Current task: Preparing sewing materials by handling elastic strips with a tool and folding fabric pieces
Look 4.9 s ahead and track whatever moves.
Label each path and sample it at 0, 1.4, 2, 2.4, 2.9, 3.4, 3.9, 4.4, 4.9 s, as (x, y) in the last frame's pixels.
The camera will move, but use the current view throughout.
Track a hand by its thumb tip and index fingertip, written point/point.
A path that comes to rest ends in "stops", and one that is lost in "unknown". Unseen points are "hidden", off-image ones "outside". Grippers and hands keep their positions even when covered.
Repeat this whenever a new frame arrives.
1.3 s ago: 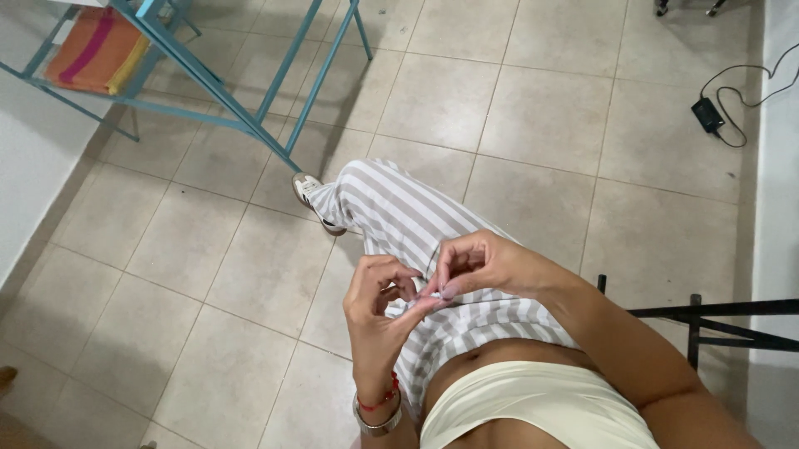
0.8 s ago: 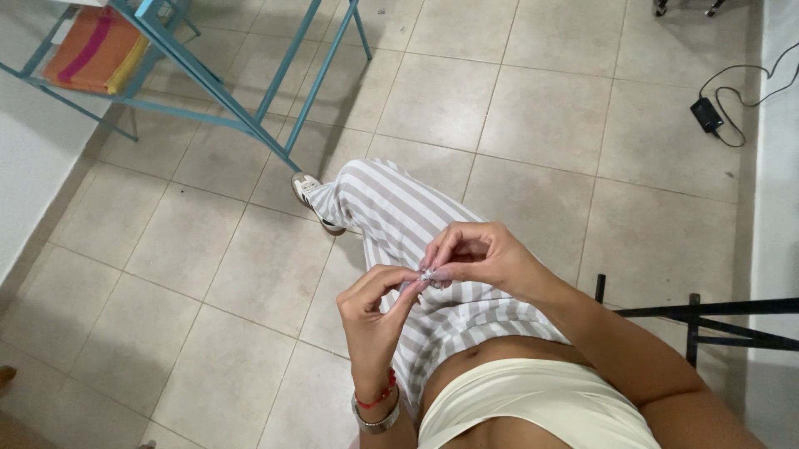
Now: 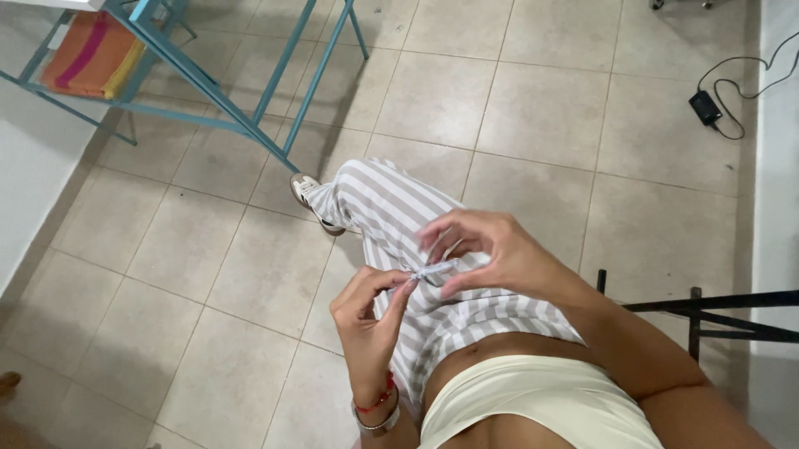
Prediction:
narrow white fabric strip: (428, 271) (427, 280) (429, 273) (434, 272) (428, 279) (443, 280) (445, 281) (446, 280) (440, 287)
left hand: (413, 280)/(412, 278) (425, 285)/(424, 283) (421, 280)/(425, 280) (421, 282)/(423, 286) (422, 283)/(422, 286) (429, 290)/(431, 297) stops
right hand: (440, 301)/(420, 240) (435, 282)/(441, 278) (437, 274)/(436, 267) (458, 265)/(458, 259) (434, 280)/(440, 272) (465, 273)/(472, 268) (440, 311)/(432, 275) (466, 277)/(474, 267) (451, 298)/(437, 263)

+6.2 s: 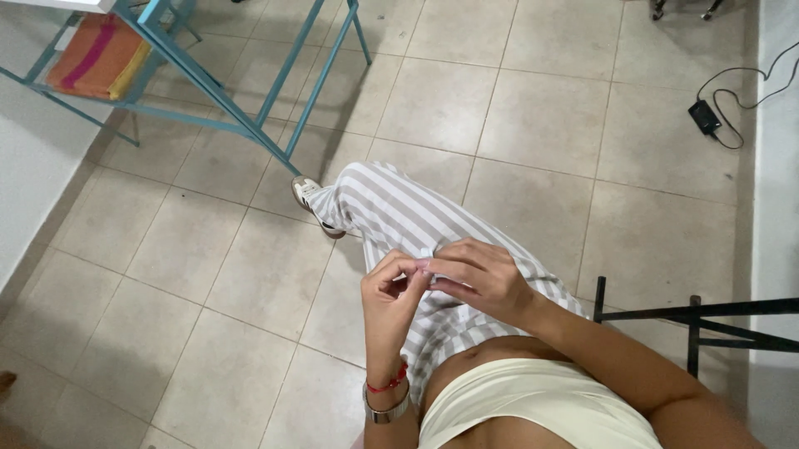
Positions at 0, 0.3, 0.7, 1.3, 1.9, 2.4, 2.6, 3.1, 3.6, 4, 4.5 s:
narrow white fabric strip: (428, 266) (439, 252) (424, 268) (417, 265) (407, 268) (395, 270) (395, 271) (391, 268) (423, 275) (422, 272) (425, 267)
left hand: (433, 265)/(430, 276) (421, 263)/(429, 251) (426, 263)/(423, 267) (387, 260)/(395, 258) (394, 265)/(402, 265) (367, 268)/(374, 265) (354, 270)/(366, 266) (398, 269)/(402, 279) (429, 282)/(425, 292) (419, 261)/(425, 275) (420, 266)/(426, 264)
right hand: (427, 277)/(422, 265) (438, 265)/(436, 259) (430, 283)/(438, 260) (438, 272)/(441, 267) (409, 278)/(422, 262) (431, 284)/(447, 275) (440, 287)/(455, 278) (421, 314)/(422, 267) (426, 291)/(416, 272) (426, 290)/(430, 290) (428, 283)/(442, 263)

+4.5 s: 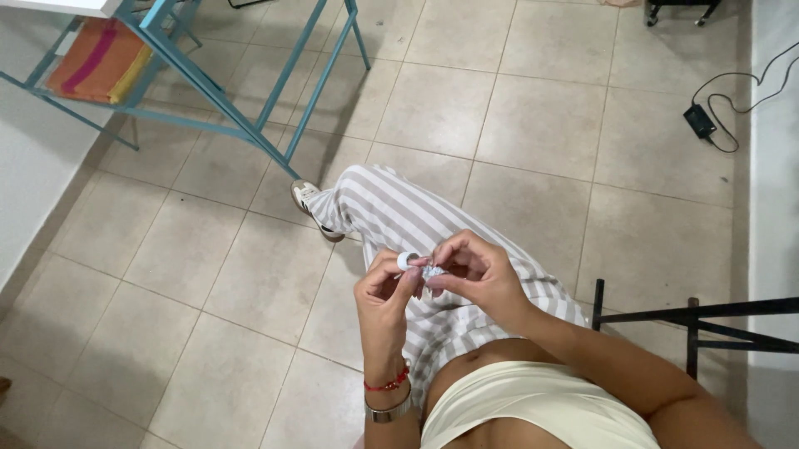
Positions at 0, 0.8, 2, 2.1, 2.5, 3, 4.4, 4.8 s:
narrow white fabric strip: (424, 268) (405, 271) (385, 277) (389, 279) (412, 284) (431, 287) (428, 273) (422, 275)
left hand: (420, 267)/(426, 265) (379, 267)/(394, 270) (351, 271)/(367, 275) (354, 273)/(372, 277) (394, 272)/(406, 276) (436, 288)/(427, 306) (414, 268)/(421, 269) (395, 271)/(406, 266)
right hand: (428, 284)/(442, 264) (451, 284)/(463, 278) (444, 296)/(451, 289) (448, 294)/(456, 286) (463, 314)/(462, 279) (434, 304)/(421, 285) (439, 287)/(453, 273) (451, 293)/(464, 287)

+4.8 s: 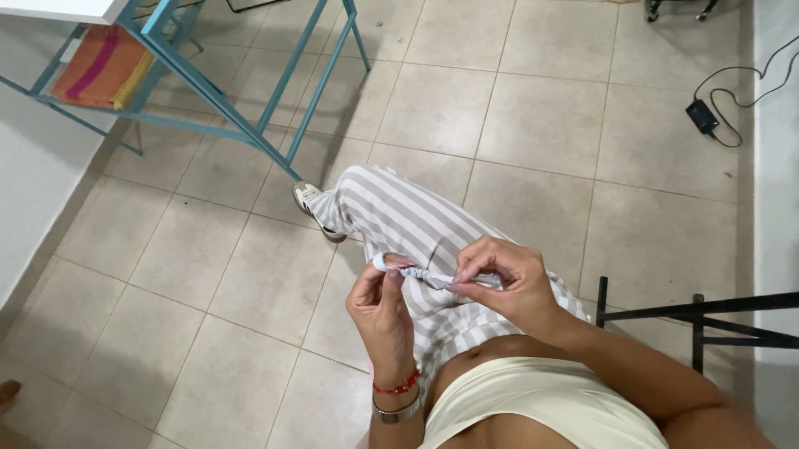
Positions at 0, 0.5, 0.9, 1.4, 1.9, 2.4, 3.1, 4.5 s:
narrow white fabric strip: (421, 274) (414, 273) (394, 270) (396, 269) (369, 282) (366, 275) (398, 286) (412, 276)
left hand: (394, 270)/(405, 266) (376, 269)/(389, 268) (368, 269)/(380, 270) (354, 270)/(367, 268) (335, 284)/(350, 282) (333, 279)/(338, 275) (384, 276)/(389, 289) (399, 272)/(405, 274)
right hand: (450, 292)/(463, 285) (467, 290)/(473, 277) (438, 320)/(452, 272) (443, 280)/(455, 272) (431, 314)/(438, 264) (413, 293)/(418, 279) (409, 310)/(409, 270) (425, 290)/(437, 279)

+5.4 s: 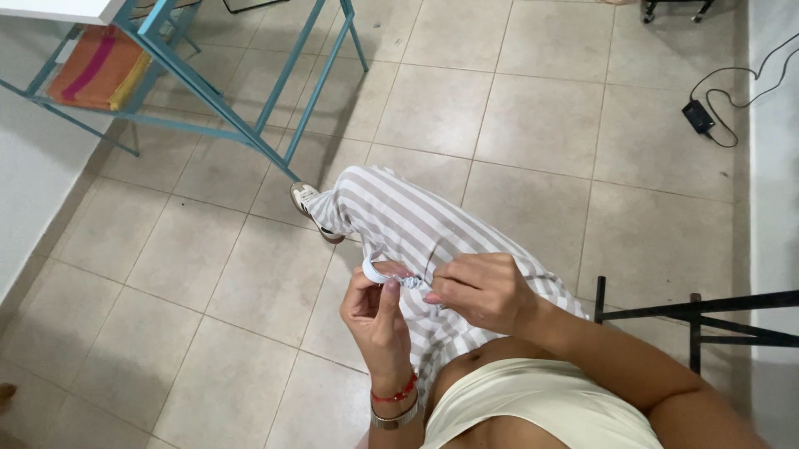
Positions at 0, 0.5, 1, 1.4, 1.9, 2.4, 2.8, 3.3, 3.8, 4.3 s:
narrow white fabric strip: (407, 281) (420, 289) (412, 282) (415, 280) (363, 293) (409, 276) (414, 284) (414, 284) (409, 283) (406, 278)
left hand: (392, 277)/(400, 279) (400, 282)/(407, 284) (388, 275)/(397, 277) (406, 277)/(409, 280) (355, 288)/(359, 290) (386, 279)/(394, 281) (377, 283)/(386, 287) (365, 283)/(374, 282) (355, 280)/(364, 282) (341, 278)/(350, 278)
right hand: (422, 297)/(441, 292) (432, 332)/(420, 276) (432, 295)/(448, 319) (427, 290)/(416, 283) (442, 275)/(428, 278) (415, 285)/(424, 270) (436, 293)/(451, 285) (449, 290)/(457, 281) (466, 295)/(468, 287) (486, 290)/(489, 281)

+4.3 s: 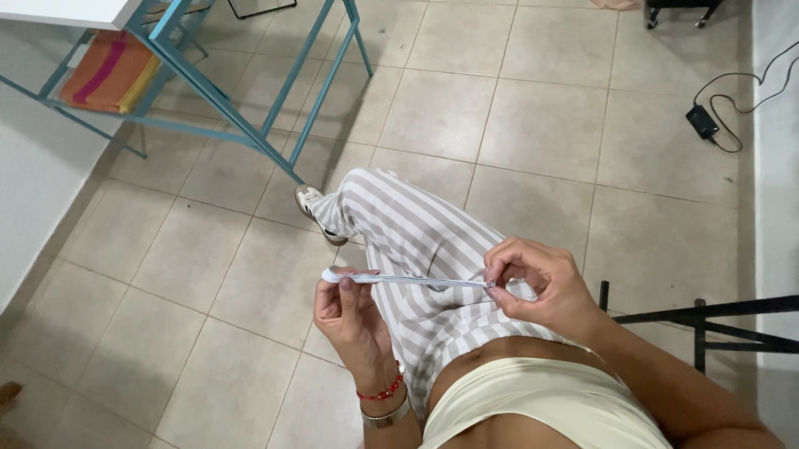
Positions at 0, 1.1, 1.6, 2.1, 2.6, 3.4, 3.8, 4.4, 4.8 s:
narrow white fabric strip: (408, 279) (446, 273) (440, 278) (439, 276) (401, 278) (414, 285) (420, 287) (406, 282) (403, 290)
left hand: (344, 279)/(353, 279) (432, 279)/(443, 273) (445, 277)/(440, 290) (431, 272)/(434, 274) (369, 275)/(377, 273) (403, 279)/(411, 283) (384, 278)/(395, 281) (337, 281)/(347, 278) (374, 279)/(383, 277)
right hand: (487, 291)/(490, 282) (448, 290)/(453, 288) (444, 294)/(466, 264) (450, 285)/(457, 274) (465, 295)/(473, 289) (434, 295)/(441, 288) (453, 296)/(460, 291) (489, 290)/(494, 291) (471, 340)/(471, 297)

